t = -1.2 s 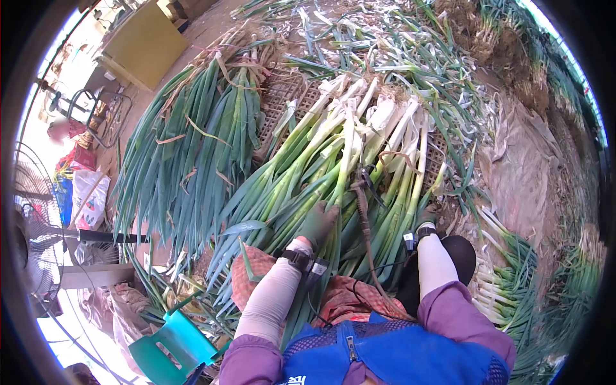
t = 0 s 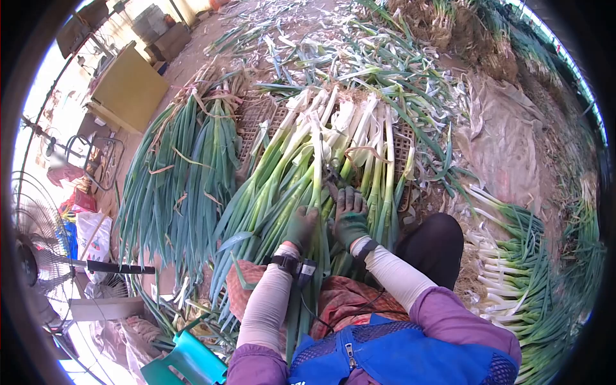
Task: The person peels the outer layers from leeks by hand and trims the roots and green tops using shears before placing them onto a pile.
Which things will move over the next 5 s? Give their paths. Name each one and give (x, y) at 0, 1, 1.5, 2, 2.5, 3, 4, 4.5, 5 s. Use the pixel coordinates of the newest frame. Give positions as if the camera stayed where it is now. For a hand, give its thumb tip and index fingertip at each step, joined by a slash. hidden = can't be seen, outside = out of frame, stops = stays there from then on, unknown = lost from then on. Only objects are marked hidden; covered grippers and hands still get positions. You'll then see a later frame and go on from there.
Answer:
hand tool with hose: (333, 189) (327, 174) (381, 173) (373, 170) (367, 174) (357, 181) (365, 174) (383, 162) hidden
long peeled leek: (316, 193) (309, 193) (337, 188) (384, 171) (380, 170) (372, 178) (380, 176) (412, 184) (423, 210)
pair of leeks: (270, 159) (270, 159) (270, 159) (270, 150) (263, 142) (270, 158) (259, 148) (334, 202) (410, 227)
left hand: (316, 209)/(311, 210) (303, 204)/(312, 217) (332, 214)/(333, 207) (279, 170)/(272, 165) (258, 159)/(251, 151) (263, 180)/(259, 174) (257, 162)/(250, 154) (326, 211)/(323, 198) (377, 208)/(394, 201)
right hand: (331, 218)/(346, 189) (327, 194)/(336, 185) (359, 174)/(361, 164) (387, 156)/(376, 155) (381, 162)/(370, 161) (370, 167)/(359, 169) (383, 166)/(371, 161) (424, 164)/(404, 150) (428, 208)/(415, 188)

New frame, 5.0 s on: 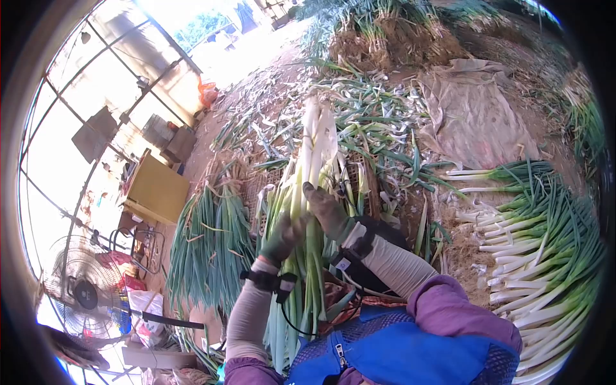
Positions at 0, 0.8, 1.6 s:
long peeled leek: (313, 200) (305, 223) (301, 242)
pair of leeks: (296, 210) (312, 232) (304, 251)
left hand: (280, 207)/(294, 202) (323, 257)/(314, 234) (308, 272)/(292, 252)
right hand: (303, 196)/(300, 190) (333, 141)/(337, 129) (341, 158)/(345, 154)

